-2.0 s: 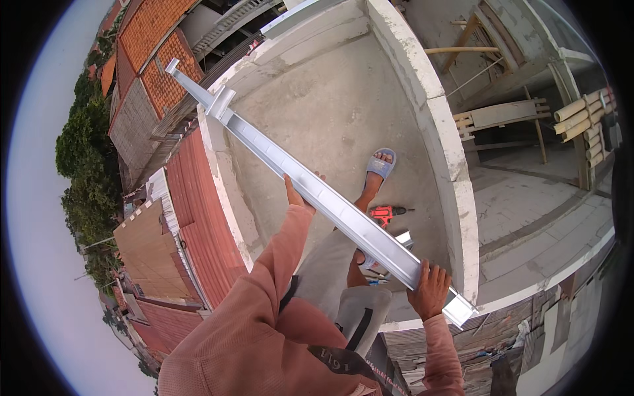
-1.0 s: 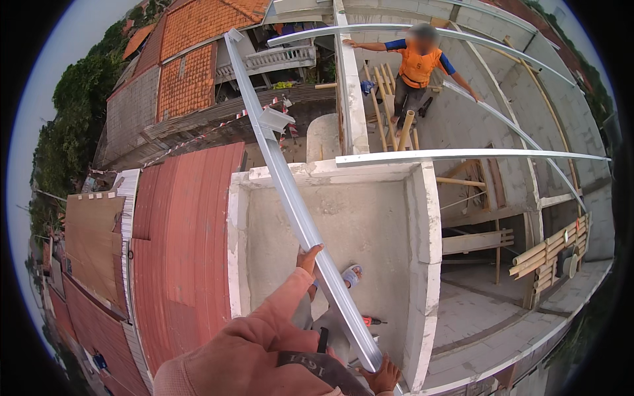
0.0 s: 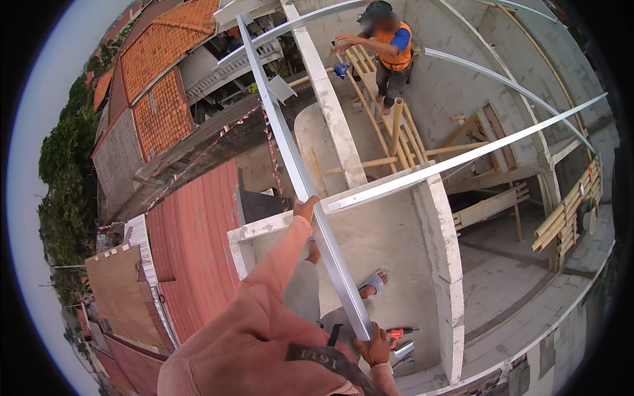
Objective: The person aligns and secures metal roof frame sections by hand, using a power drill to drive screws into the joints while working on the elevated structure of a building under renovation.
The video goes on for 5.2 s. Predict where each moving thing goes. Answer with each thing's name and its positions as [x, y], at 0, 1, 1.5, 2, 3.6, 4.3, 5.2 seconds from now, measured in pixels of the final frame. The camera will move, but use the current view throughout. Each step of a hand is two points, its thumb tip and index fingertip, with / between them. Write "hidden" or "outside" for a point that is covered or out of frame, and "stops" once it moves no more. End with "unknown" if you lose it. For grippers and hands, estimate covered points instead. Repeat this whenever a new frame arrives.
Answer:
long silver metal channel with brackets: [297, 173] [273, 127] [277, 118] [280, 127] [285, 117] [283, 106] [288, 92]
left hand: [316, 198]/[309, 194] [282, 134]/[277, 132] [286, 125]/[284, 130] [274, 125]/[287, 132] [290, 124]/[291, 132] [286, 112]/[289, 121] [293, 99]/[296, 108]
right hand: [353, 340]/[374, 324] [305, 287]/[329, 263] [309, 266]/[329, 247] [303, 256]/[324, 238] [303, 248]/[320, 228] [300, 232]/[316, 214] [297, 181]/[317, 165]

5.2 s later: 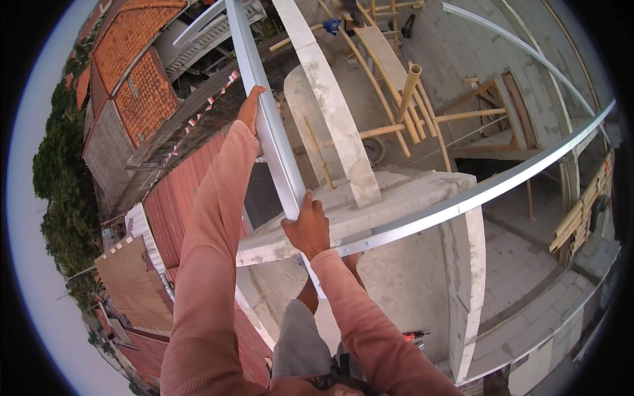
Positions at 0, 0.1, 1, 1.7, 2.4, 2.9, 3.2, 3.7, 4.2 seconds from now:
long silver metal channel with brackets: [254, 79] [253, 77] [254, 83] [253, 79] [255, 92] [243, 74] [243, 61] [242, 61] [253, 56]
left hand: [265, 87]/[272, 97] [264, 83]/[272, 94] [266, 93]/[272, 101] [264, 87]/[271, 97] [264, 102]/[272, 109] [253, 82]/[263, 93] [255, 64]/[266, 76] [252, 65]/[263, 78] [272, 57]/[271, 64]
right hand: [285, 223]/[312, 192] [284, 219]/[312, 188] [283, 227]/[311, 197] [283, 223]/[311, 191] [288, 239]/[314, 206] [276, 224]/[305, 190] [278, 208]/[308, 174] [271, 209]/[301, 176] [271, 162]/[305, 137]

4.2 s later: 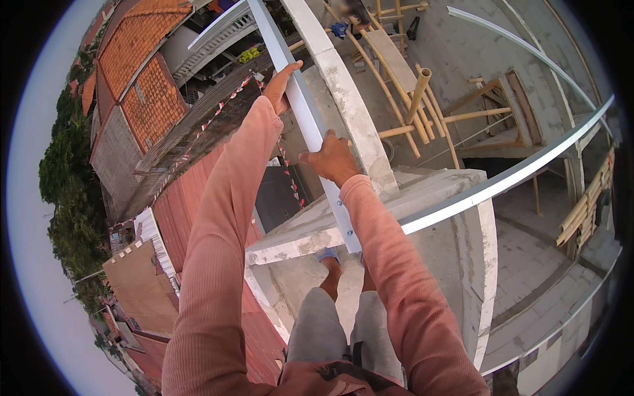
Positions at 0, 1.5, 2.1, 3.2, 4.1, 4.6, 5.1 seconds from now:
long silver metal channel with brackets: [283, 61] [310, 163] [295, 116] [301, 111] [330, 161] [320, 145] [317, 147]
left hand: [301, 63]/[296, 70] [299, 125]/[308, 130] [312, 129]/[309, 138] [317, 117]/[317, 121] [340, 166]/[339, 152] [335, 163]/[327, 149] [331, 161]/[324, 147]
right hand: [304, 160]/[333, 137] [303, 173]/[313, 163] [307, 254]/[311, 238] [331, 215]/[352, 195] [333, 198]/[352, 183] [335, 202]/[346, 190] [330, 199]/[345, 194]

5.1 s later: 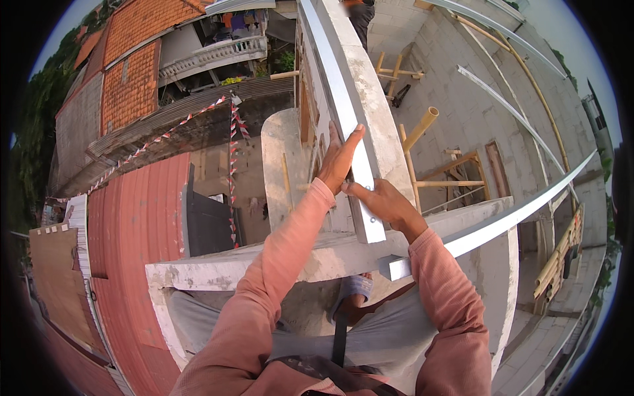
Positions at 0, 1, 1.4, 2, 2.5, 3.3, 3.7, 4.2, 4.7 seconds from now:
long silver metal channel with brackets: [343, 109] [346, 126] [350, 133] [352, 144] [351, 146] [346, 122] [341, 112] [341, 57] [357, 46]
left hand: [361, 129]/[337, 127] [353, 126]/[352, 133] [359, 129]/[359, 130] [357, 128]/[355, 134] [354, 127]/[354, 135] [358, 127]/[355, 130] [355, 124]/[349, 137] [351, 62]/[339, 90] [358, 65]/[343, 77]
right hand: [346, 187]/[358, 195] [335, 185]/[364, 192] [338, 183]/[363, 196] [336, 187]/[364, 193] [334, 186]/[362, 190] [333, 186]/[357, 192] [332, 190]/[355, 178] [343, 194]/[361, 188] [373, 207]/[400, 173]

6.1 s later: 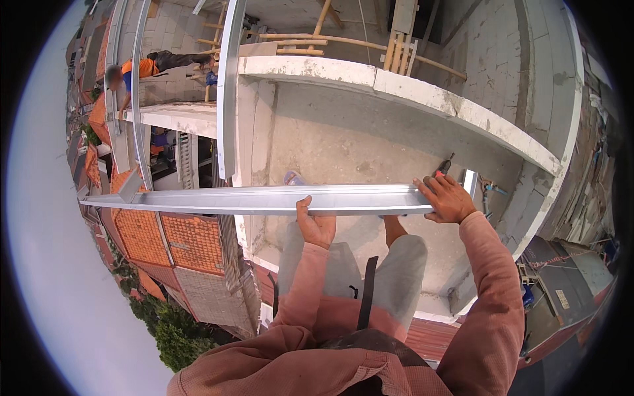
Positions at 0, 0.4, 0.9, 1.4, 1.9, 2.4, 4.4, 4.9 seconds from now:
long silver metal channel with brackets: [263, 200] [292, 178] [335, 196] [438, 180] [427, 171] [463, 154] [479, 150] [443, 156]
short silver metal channel piece: [470, 183] [470, 183] [470, 183] [470, 183] [470, 183] [470, 183] [472, 180] [500, 209]
left hand: [306, 197]/[308, 189] [406, 182]/[406, 172] [458, 191]/[454, 182] [449, 173]/[441, 169] [439, 167]/[436, 171] [455, 147]/[455, 164] [496, 142]/[485, 120] [493, 153]/[483, 139]
right hand: [428, 215]/[415, 180] [502, 214]/[494, 176] [534, 209]/[525, 176] [533, 173]/[522, 147] [528, 174]/[517, 153] [508, 145]/[506, 133] [454, 183]/[468, 184] [490, 209]/[490, 209]

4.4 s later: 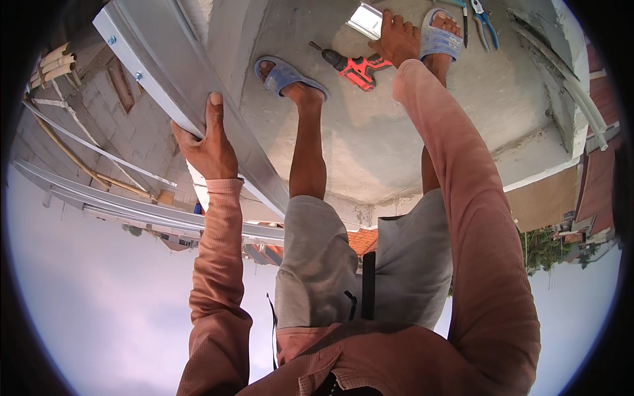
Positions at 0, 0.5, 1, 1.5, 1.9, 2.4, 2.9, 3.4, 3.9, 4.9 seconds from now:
long silver metal channel with brackets: [236, 144] [252, 199] [281, 191] [281, 185] [275, 189] [257, 188] [260, 184] [243, 145] [246, 148] [254, 145]
short silver metal channel piece: [368, 22] [429, 51] [386, 21] [395, 47] [391, 48] [295, 26] outside [261, 52] [370, 39] [363, 24]
black and white marker: [466, 27] [466, 27] [466, 27] [466, 27] [466, 27] [466, 27] [466, 27] [466, 27] [466, 27] [399, 23]
left hand: [216, 96]/[192, 100] [250, 77]/[233, 85] [270, 66]/[244, 64] [282, 63]/[246, 63] [282, 64]/[235, 60] [285, 82]/[218, 73] [280, 77]/[222, 75] [271, 68]/[199, 71] [227, 42]/[144, 59] [213, 39]/[140, 59]
right hand: [373, 42]/[386, 12] [422, 57]/[437, 29] [409, 27]/[413, 23] [403, 35]/[414, 39] [393, 36]/[408, 31] [293, 3]/[338, 4] unknown

